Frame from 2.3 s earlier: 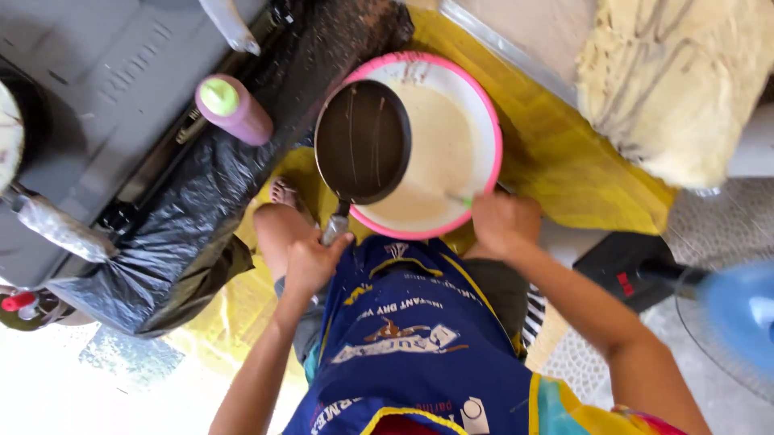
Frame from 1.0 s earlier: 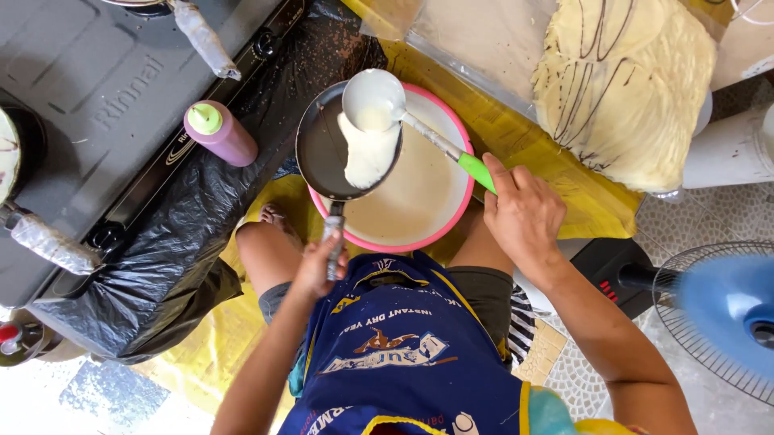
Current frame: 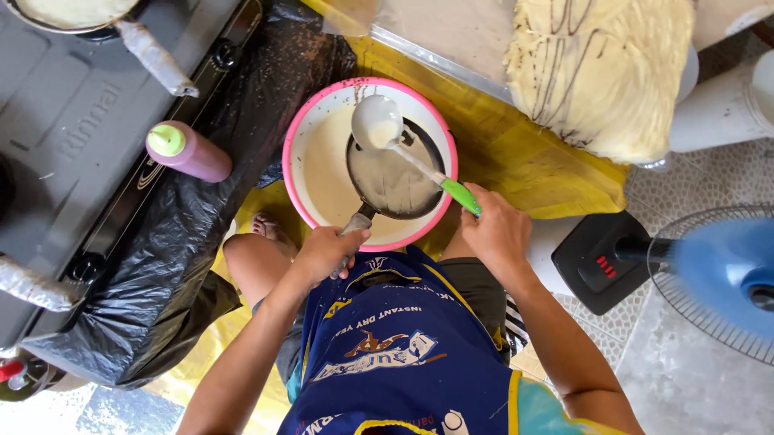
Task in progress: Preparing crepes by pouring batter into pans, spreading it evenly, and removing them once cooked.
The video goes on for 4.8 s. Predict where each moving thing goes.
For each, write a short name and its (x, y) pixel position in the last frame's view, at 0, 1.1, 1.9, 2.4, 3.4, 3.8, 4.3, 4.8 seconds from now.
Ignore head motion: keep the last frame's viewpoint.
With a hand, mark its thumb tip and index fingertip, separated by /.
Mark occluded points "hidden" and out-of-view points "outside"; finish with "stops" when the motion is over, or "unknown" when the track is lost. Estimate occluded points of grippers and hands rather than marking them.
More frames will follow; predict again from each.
black crepe pan with wrapped handle: (395, 168) (376, 144) (361, 168) (351, 147) outside outside stops
black crepe pan with wrapped handle: (75, 8) (75, 8) (75, 8) (75, 8) outside (511, 28) outside outside
ladle with green handle: (423, 167) (414, 181) (420, 227) (432, 232) stops
left hand: (364, 235)/(354, 252) (351, 237)/(350, 251) (311, 232)/(293, 249) (307, 222)/(296, 227) (149, 20)/(178, 46) (200, 54)/(259, 82) (353, 209)/(376, 223) (385, 221)/(384, 233)
right hand: (467, 211)/(467, 185) (463, 231)/(467, 203) (438, 245)/(429, 231) (332, 154)/(332, 141) (478, 90)/(447, 84) (539, 136)/(522, 143) (615, 92)/(630, 46) (641, 13)/outside

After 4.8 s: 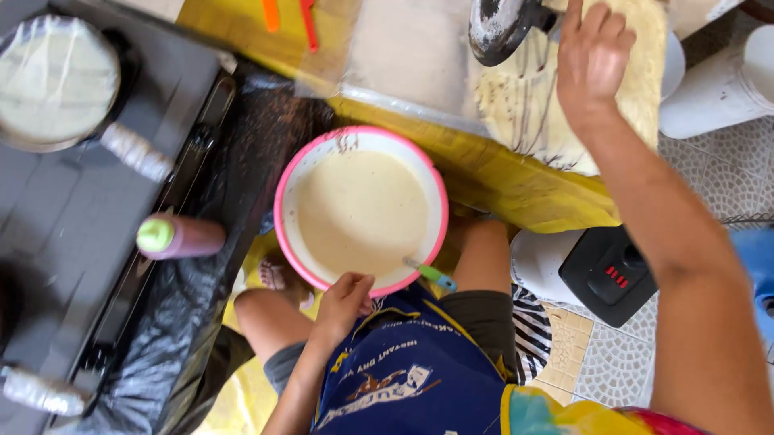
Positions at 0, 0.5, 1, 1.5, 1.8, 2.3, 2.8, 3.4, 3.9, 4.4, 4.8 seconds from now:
black crepe pan with wrapped handle: (502, 24) (220, 101) (64, 351) (294, 258) (341, 247) (197, 252) (32, 303) (317, 142) (560, 313) (545, 267) (250, 230)
purple squeeze bottle with green cap: (181, 237) (181, 237) (181, 228) (348, 281) (407, 280) (316, 184) (188, 218) stops
red spatula: (308, 22) (308, 22) (308, 22) (308, 22) (308, 22) (308, 22) (308, 22) (426, 74) (577, 360) (580, 314) (353, 112)
left hand: (370, 279)/(372, 288) (309, 296)/(287, 261) (204, 413)/(210, 417) (311, 350)/(314, 369) (343, 334)/(344, 349) (258, 364)/(262, 383) (185, 349)/(209, 367) (319, 249)/(315, 282) (502, 345)/(481, 358) (455, 340)/(445, 365) (287, 356)/(291, 377)
right hand: (597, 42)/(587, 15) (342, 208)/(349, 210) (180, 269)/(191, 196) (336, 306)/(332, 253) (390, 298)/(392, 247) (292, 210)/(309, 154) (286, 117)/(275, 101) (434, 123)/(431, 120) (575, 378)/(580, 368) (571, 340)/(577, 325) (380, 145)/(361, 116)

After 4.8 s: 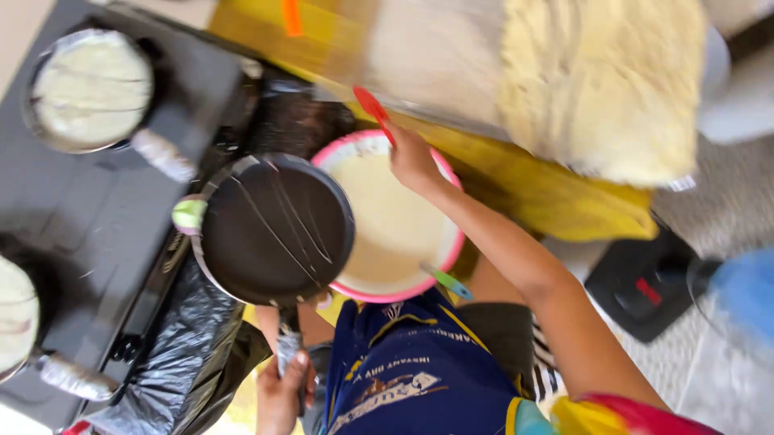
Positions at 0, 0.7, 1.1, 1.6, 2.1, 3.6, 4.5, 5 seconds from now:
black crepe pan with wrapped handle: (273, 230) (321, 233) (353, 222) (356, 208) (336, 205) (420, 213) (372, 236) (374, 222)
ladle with green handle: (444, 279) (432, 271) (466, 224) (417, 234) (401, 207) (424, 225) (437, 276) (426, 278)
red spatula: (376, 115) hidden hidden hidden hidden hidden hidden (338, 7)
left hand: (306, 353)/(309, 373) (320, 333)/(322, 370) (327, 318)/(309, 333) (330, 294)/(335, 313) (332, 305)/(351, 319) (382, 324)/(387, 339) (323, 330)/(298, 344) (323, 304)/(321, 312)
right hand: (402, 147)/(383, 119) (449, 264)/(453, 265) (511, 242)/(506, 234) (487, 274)/(469, 252) (471, 253)/(448, 232) (481, 282)/(472, 255) (463, 301)/(447, 282) (410, 309)/(409, 285)

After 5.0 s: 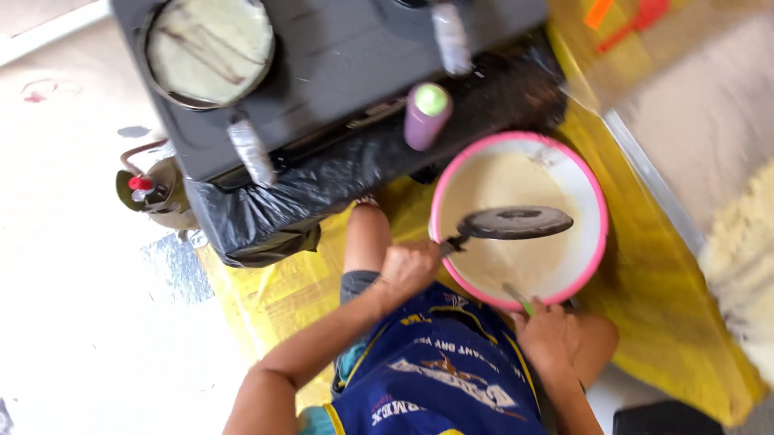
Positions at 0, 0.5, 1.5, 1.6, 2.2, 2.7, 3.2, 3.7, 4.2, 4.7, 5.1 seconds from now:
black crepe pan with wrapped handle: (515, 222) (535, 201) (208, 64) stops
black crepe pan with wrapped handle: (209, 46) (220, 53) (614, 190) (704, 208) outside (486, 89) (274, 164) (474, 223) (525, 252) (313, 124) (293, 135)
ladle with green handle: (520, 300) (539, 323) (539, 323) (539, 323) (539, 323) (539, 323) (539, 323) (539, 323) (539, 323) (539, 323) (544, 309)
purple squeeze bottle with green cap: (427, 116) (427, 116) (427, 116) (427, 116) (427, 116) (427, 116) (425, 115) (534, 305) (597, 330) (484, 155) (403, 129)
left hand: (438, 252)/(428, 257) (433, 247)/(428, 258) (200, 180)/(252, 178) (254, 213)/(289, 214) (359, 227)/(377, 245) (513, 285)/(510, 242) (323, 291)/(320, 295) (427, 304)/(413, 321) (464, 320)/(451, 330) (341, 277)/(335, 284) (328, 285)/(325, 295)
right hand: (508, 315)/(516, 295) (220, 121)/(220, 142) (646, 329)/(611, 288) (691, 333)/(670, 304) outside (548, 237)/(521, 247) (397, 140)/(444, 102) (498, 305)/(522, 269) (552, 326)/(588, 304) (460, 163)/(501, 131) (413, 179)/(451, 136)

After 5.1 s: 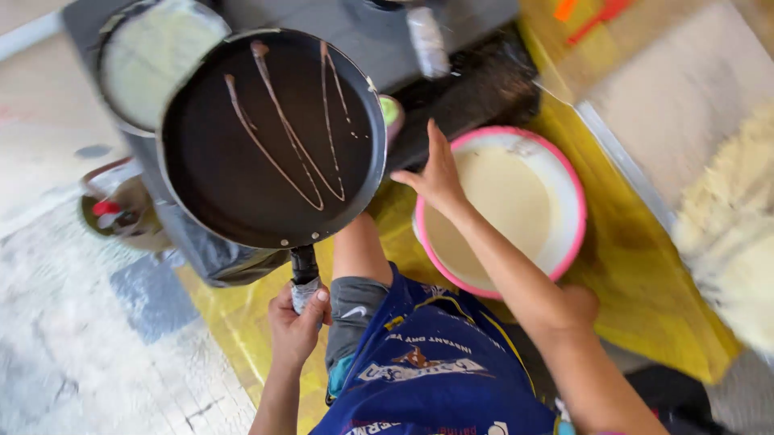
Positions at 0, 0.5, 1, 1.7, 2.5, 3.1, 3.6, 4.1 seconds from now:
black crepe pan with wrapped handle: (272, 139) (473, 208) (486, 193) (480, 181) (525, 225) (547, 225) (501, 200) (506, 211)
ladle with green handle: (533, 291) (537, 273) (593, 284) (595, 222) (572, 244) (589, 252) (592, 263) (528, 293)
left hand: (325, 291)/(323, 301) (430, 277)/(409, 301) (445, 249)/(417, 257) (433, 238)/(429, 263) (483, 259)/(468, 275) (479, 290)/(468, 299) (444, 261)/(420, 255) (436, 258)/(414, 250)
right hand: (399, 175)/(433, 130) (553, 289)/(552, 291) (623, 327)/(629, 311) (619, 284)/(632, 261) (591, 305)/(607, 285) (610, 317)/(633, 299) (607, 322)/(618, 312) (543, 319)/(539, 304)

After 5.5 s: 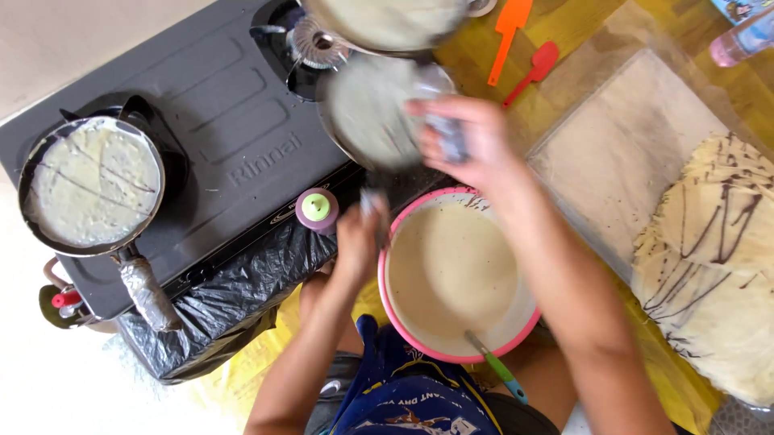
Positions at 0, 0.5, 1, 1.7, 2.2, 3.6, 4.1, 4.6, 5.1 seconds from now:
black crepe pan with wrapped handle: (387, 14) (617, 206) outside outside (340, 223) (475, 326) (269, 257) (362, 281) (342, 268)
black crepe pan with wrapped handle: (387, 111) (328, 46) (392, 70) (361, 177) stops
purple squeeze bottle with green cap: (317, 210) (317, 210) (317, 210) (317, 210) hidden (550, 392) (410, 249) (415, 309) (426, 269)
left hand: (378, 203)/(380, 223) (345, 113)/(352, 129) (364, 111)/(382, 128) (455, 314)/(461, 317) (404, 355)/(388, 333) (423, 403)/(405, 398) (299, 385)/(281, 396) (352, 387)/(333, 394) (338, 381)/(321, 388)
right hand: (435, 109)/(412, 114) (630, 346)/(594, 317) (724, 352)/(761, 334) outside (402, 313)/(370, 333) (510, 397)/(544, 358) (390, 258)/(430, 215) (384, 326)/(409, 278) (398, 276)/(430, 225)

